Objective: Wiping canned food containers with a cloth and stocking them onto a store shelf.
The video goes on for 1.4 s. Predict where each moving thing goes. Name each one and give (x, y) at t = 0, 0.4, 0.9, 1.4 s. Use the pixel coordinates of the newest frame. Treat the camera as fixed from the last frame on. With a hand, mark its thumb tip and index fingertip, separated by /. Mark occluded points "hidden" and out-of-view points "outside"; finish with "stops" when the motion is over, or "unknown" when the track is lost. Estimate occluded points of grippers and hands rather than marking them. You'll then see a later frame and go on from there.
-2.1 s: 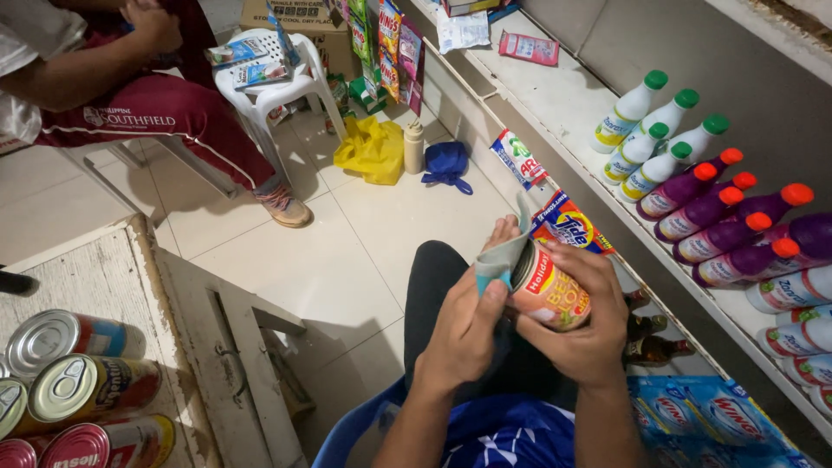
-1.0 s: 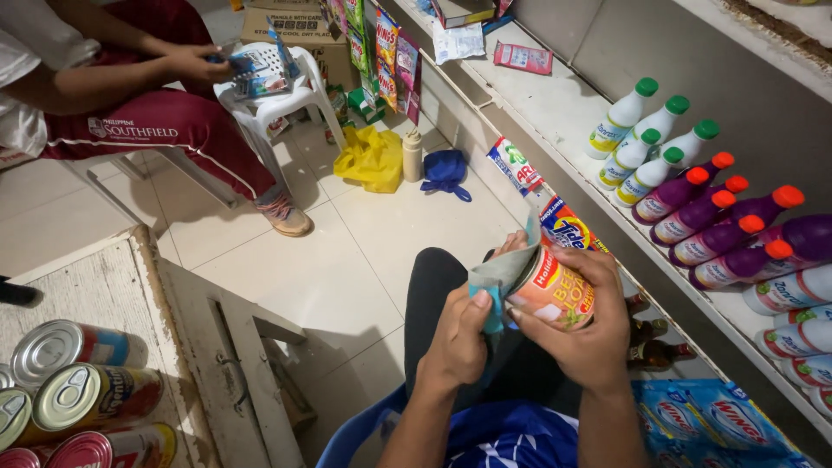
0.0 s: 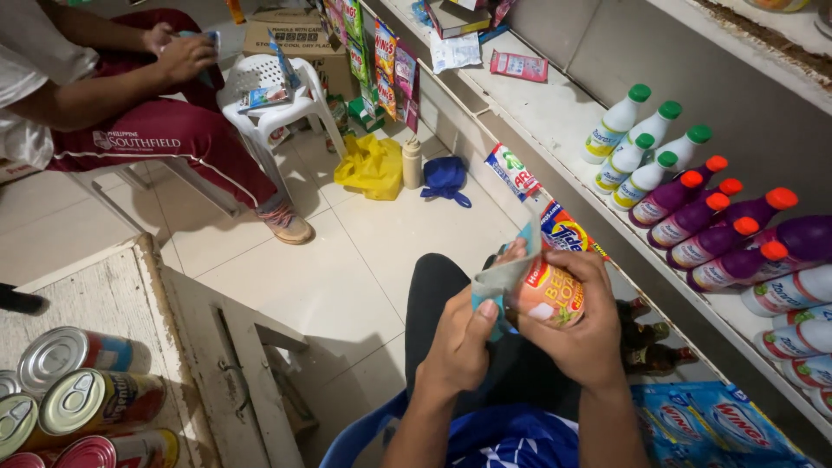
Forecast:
right hand: (523, 316)/(550, 258) (530, 313)/(578, 253) (528, 305)/(581, 253) (513, 321)/(545, 259)

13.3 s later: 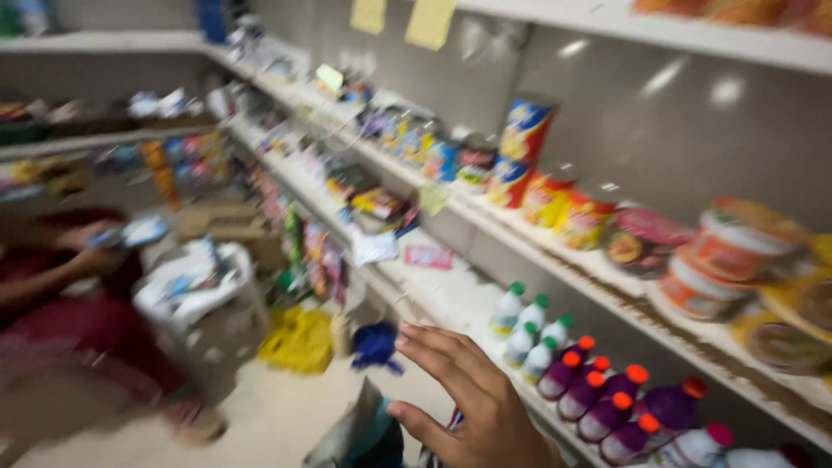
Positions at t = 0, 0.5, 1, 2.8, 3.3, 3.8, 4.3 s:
right hand: (394, 412)/(397, 348) outside unknown

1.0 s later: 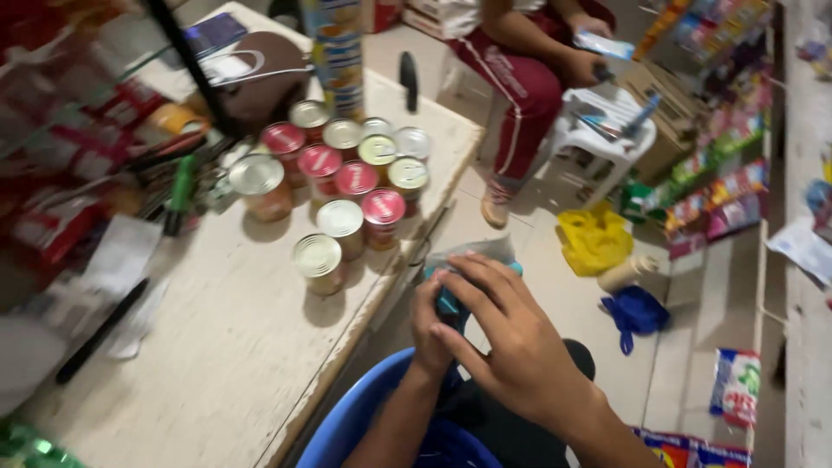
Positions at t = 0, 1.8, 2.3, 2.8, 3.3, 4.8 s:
grey and blue wiping cloth: (465, 264) hidden (496, 344) (467, 314) (605, 356) outside
yellow-labelled food can: (263, 187) (283, 241) (361, 257) (512, 283) (703, 346) outside
right hand: (442, 334)/(440, 274) (315, 270)/(297, 193) (419, 308)/(419, 223) (510, 350)/(555, 273) (646, 405)/(755, 378) outside

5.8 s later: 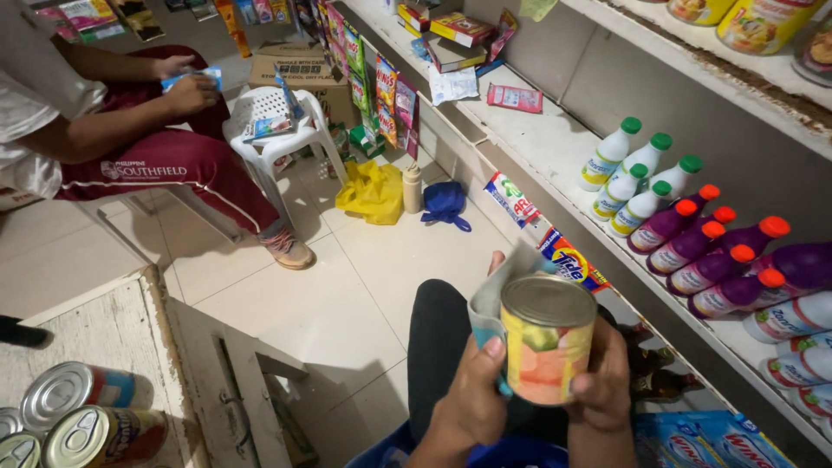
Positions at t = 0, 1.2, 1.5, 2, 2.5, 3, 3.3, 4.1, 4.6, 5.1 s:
grey and blue wiping cloth: (490, 306) (491, 305) (488, 312) (483, 308) (486, 309) (484, 306) (486, 302) (479, 299) (476, 296) (482, 300)
yellow-labelled food can: (547, 338) (551, 329) (539, 298) (537, 299) (540, 299) (535, 306) (540, 321) (532, 314) (522, 303) (531, 291)
left hand: (498, 340)/(510, 280) (493, 334)/(503, 260) (492, 332)/(497, 257) (489, 330)/(497, 257) (491, 332)/(502, 255) (490, 328)/(495, 259) (491, 327)/(500, 259) (489, 327)/(495, 255) (486, 324)/(483, 251) (490, 326)/(490, 250)
right hand: (571, 380)/(558, 310) (561, 372)/(570, 290) (519, 343)/(562, 271) (525, 346)/(562, 268) (529, 344)/(562, 270) (528, 352)/(558, 275) (544, 364)/(557, 280) (530, 359)/(554, 278) (512, 346)/(545, 270) (508, 332)/(562, 263)

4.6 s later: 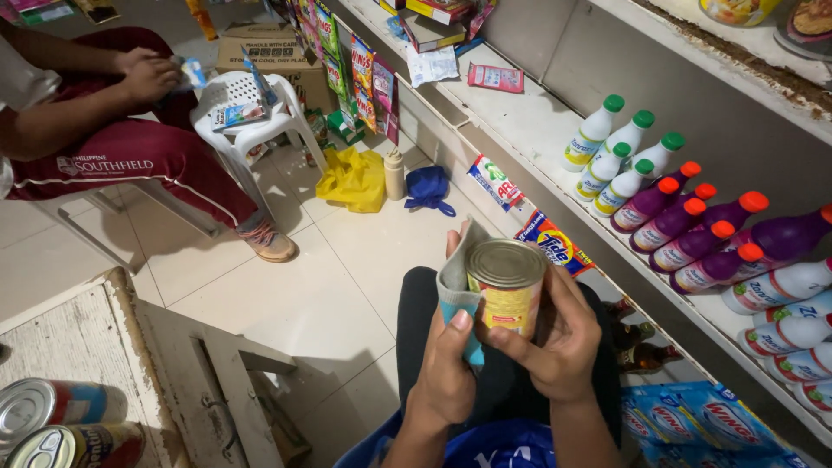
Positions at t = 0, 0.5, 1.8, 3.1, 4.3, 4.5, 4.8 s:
grey and blue wiping cloth: (456, 286) (462, 290) (449, 285) (441, 278) (440, 275) (432, 276) (436, 268)
yellow-labelled food can: (504, 290) (513, 277) (490, 284) (494, 307) (495, 311) (487, 308) (489, 287)
left hand: (466, 315)/(462, 238) (470, 317)/(470, 237) (466, 303)/(442, 234) (424, 303)/(467, 244) (428, 297)/(467, 246) (420, 299)/(456, 243) (435, 290)/(451, 236)
right hand: (495, 334)/(526, 255) (491, 320)/(543, 247) (485, 323)/(520, 251) (491, 359)/(500, 268) (516, 331)/(514, 267) (500, 349)/(503, 271) (489, 328)/(507, 261)

